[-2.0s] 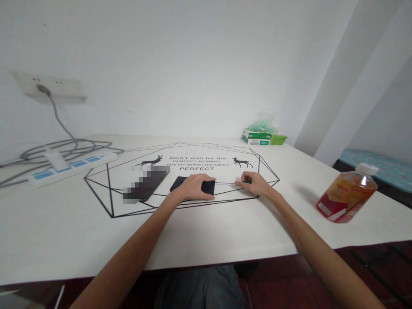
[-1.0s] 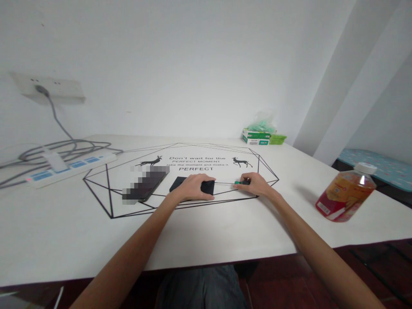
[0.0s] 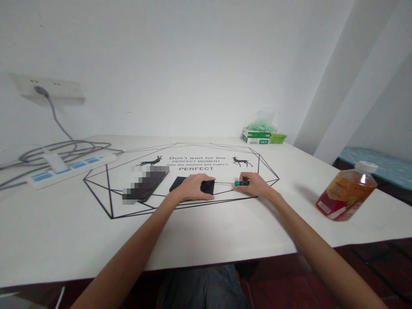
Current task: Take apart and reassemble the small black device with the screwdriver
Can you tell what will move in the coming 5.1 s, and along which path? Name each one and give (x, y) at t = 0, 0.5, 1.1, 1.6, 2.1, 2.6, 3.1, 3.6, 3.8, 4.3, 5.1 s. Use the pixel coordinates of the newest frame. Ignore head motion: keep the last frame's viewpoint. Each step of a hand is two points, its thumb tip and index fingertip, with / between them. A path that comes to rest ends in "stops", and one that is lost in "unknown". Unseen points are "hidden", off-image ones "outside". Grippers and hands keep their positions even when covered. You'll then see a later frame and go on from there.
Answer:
green and black screwdriver: (236, 183) (236, 182) (237, 182) (237, 182) (236, 183) (237, 181) (239, 178) (245, 171) (243, 173) (234, 186) (234, 184)
left hand: (214, 198)/(215, 180) (214, 199)/(216, 180) (216, 193)/(217, 171) (216, 189)/(217, 178) (216, 190)/(217, 178) (216, 182)/(217, 173) (215, 178)/(215, 179) (227, 175)/(225, 176) (220, 183)/(218, 177) (211, 191)/(210, 175) (209, 188)/(208, 172)
right hand: (233, 188)/(243, 186) (234, 185)/(243, 188) (234, 187)/(242, 184) (234, 186)/(242, 185) (234, 188)/(243, 185) (235, 186)/(245, 182) (237, 183)/(247, 180) (243, 174)/(252, 174) (241, 176)/(248, 177) (233, 189)/(247, 194) (231, 185)/(244, 191)

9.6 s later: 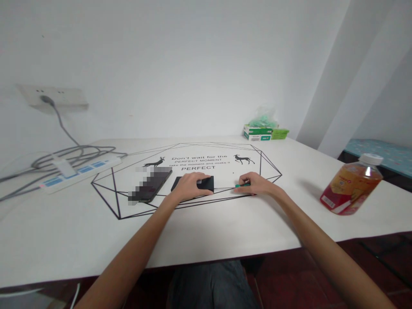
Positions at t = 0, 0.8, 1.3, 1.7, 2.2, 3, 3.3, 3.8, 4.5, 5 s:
green and black screwdriver: (236, 186) (236, 185) (237, 187) (237, 186) (237, 187) (236, 187) (237, 188) (240, 182) (246, 170) (244, 173)
left hand: (214, 194)/(211, 178) (213, 193)/(210, 179) (213, 193)/(210, 179) (213, 193)/(211, 178) (213, 193)/(211, 178) (213, 194)/(214, 180) (217, 194)/(218, 188) (217, 185)/(218, 186) (212, 177)/(210, 172) (206, 185)/(199, 178)
right hand: (235, 191)/(247, 190) (234, 189)/(247, 189) (234, 193)/(244, 189) (235, 192)/(246, 188) (234, 191)/(246, 191) (233, 193)/(244, 189) (233, 194)/(244, 188) (236, 186)/(248, 182) (241, 170)/(252, 172) (239, 175)/(250, 175)

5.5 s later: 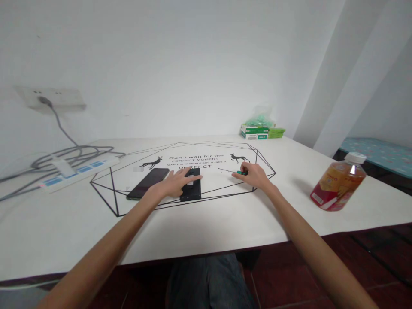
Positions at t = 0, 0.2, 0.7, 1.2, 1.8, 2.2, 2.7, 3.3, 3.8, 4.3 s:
green and black screwdriver: (238, 173) (239, 173) (233, 178) (230, 181) stops
left hand: (177, 187)/(200, 177) (181, 192)/(202, 180) (201, 197)/(203, 176) (213, 201)/(212, 181) stops
right hand: (233, 174)/(244, 174) (233, 175)/(244, 174) (229, 179)/(244, 185) (226, 181)/(241, 187) (226, 182)/(241, 188) (227, 182)/(241, 188) (226, 182)/(239, 188) (226, 182)/(240, 187) (226, 182)/(239, 188) (230, 187)/(238, 185)

